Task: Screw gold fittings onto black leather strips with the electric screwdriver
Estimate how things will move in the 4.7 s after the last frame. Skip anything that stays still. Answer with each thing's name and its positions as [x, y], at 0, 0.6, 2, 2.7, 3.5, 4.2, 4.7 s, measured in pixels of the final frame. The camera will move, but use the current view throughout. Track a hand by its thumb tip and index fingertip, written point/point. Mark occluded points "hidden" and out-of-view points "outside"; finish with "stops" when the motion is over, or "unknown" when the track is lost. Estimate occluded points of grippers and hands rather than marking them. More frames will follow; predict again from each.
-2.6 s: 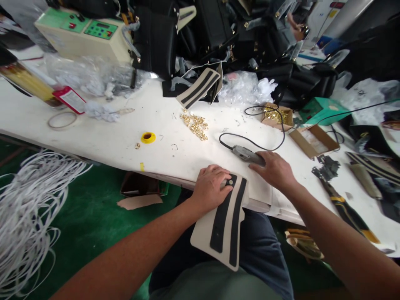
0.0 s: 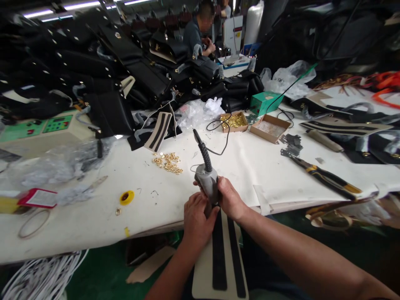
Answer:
grey electric screwdriver: [208, 183] [207, 191] [227, 181] [227, 182] [214, 161] [206, 148] [238, 173]
beige and black striped leather panel: [220, 258] [221, 221] [226, 256] [227, 257] [227, 255] [219, 241] [219, 220]
right hand: [221, 181]/[202, 195] [207, 201]/[198, 197] [201, 196]/[211, 197] [202, 197]/[212, 201] unknown

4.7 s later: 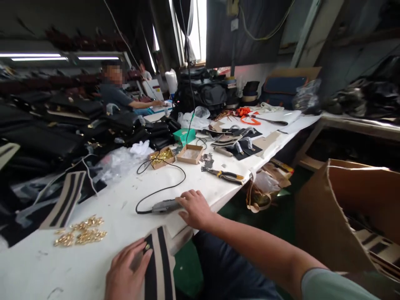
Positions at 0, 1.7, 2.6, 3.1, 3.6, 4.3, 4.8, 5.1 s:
grey electric screwdriver: [168, 206] [175, 212] stops
beige and black striped leather panel: [156, 268] [157, 268] [159, 266] [159, 272] [159, 292] outside outside outside
left hand: [149, 252]/[146, 246] [145, 257]/[145, 252] [147, 256]/[146, 251] [146, 256]/[146, 252] [146, 259]/[147, 252] [131, 281]/[125, 271] outside outside

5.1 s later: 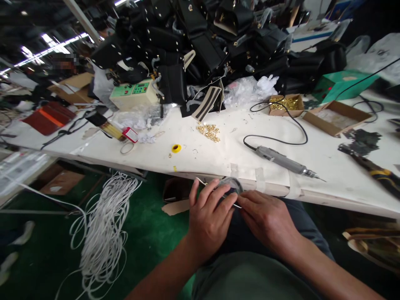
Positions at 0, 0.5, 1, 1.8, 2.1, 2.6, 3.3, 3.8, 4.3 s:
beige and black striped leather panel: [223, 192] [216, 193] [227, 189] [233, 186] [237, 189] [238, 190] [236, 192] stops
left hand: [230, 205]/[237, 198] [208, 197]/[200, 179] [220, 188]/[226, 181] [230, 193]/[239, 187] [234, 196]/[241, 192] [234, 196]/[242, 199] [239, 205]/[238, 191] [233, 205]/[233, 188] [230, 206]/[234, 190]
right hand: [243, 204]/[233, 201] [242, 211]/[230, 200] [239, 195]/[239, 187] [239, 192]/[241, 194] [242, 194]/[248, 203] [241, 191]/[251, 214] [241, 195]/[251, 214] [239, 195]/[240, 216] [238, 195]/[233, 211]

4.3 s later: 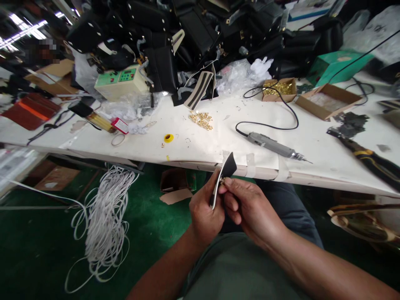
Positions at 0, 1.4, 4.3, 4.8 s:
beige and black striped leather panel: [223, 178] [234, 212] [209, 182] [210, 176]
gold ring fitting: [162, 145] [162, 145] hidden [216, 159]
left hand: [219, 189]/[221, 174] [207, 234]/[190, 185] [207, 161]/[199, 157] [217, 178]/[217, 171]
right hand: [223, 177]/[219, 193] [246, 190]/[238, 178] unknown

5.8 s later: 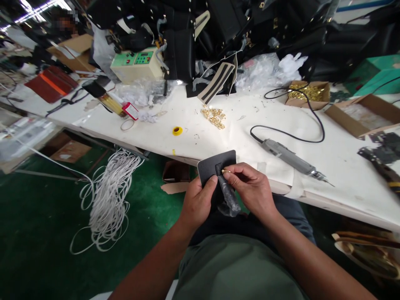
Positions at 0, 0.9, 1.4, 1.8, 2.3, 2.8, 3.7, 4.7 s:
beige and black striped leather panel: [219, 179] [225, 179] [221, 181] [220, 179] [223, 182] [238, 203] [235, 186] [239, 188]
left hand: [217, 176]/[220, 177] [224, 184]/[229, 177] [222, 187]/[223, 181] [224, 188]/[226, 181] [233, 199]/[226, 175] [230, 186]/[232, 173] [234, 167]/[232, 165] [240, 161]/[239, 158]
right hand: [225, 174]/[224, 172] [229, 179]/[228, 182] [226, 181]/[222, 182] [228, 181]/[226, 182] [216, 202]/[224, 179] [243, 174]/[235, 175] [239, 166]/[241, 175] [245, 159]/[246, 159]

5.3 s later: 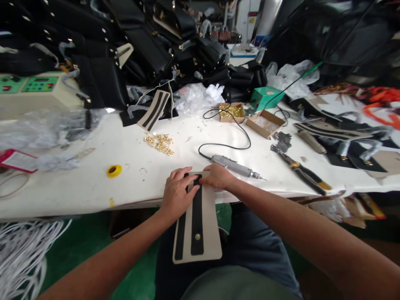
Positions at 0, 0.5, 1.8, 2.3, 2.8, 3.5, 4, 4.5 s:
beige and black striped leather panel: [197, 221] [197, 216] hidden hidden [195, 208] [197, 214] stops

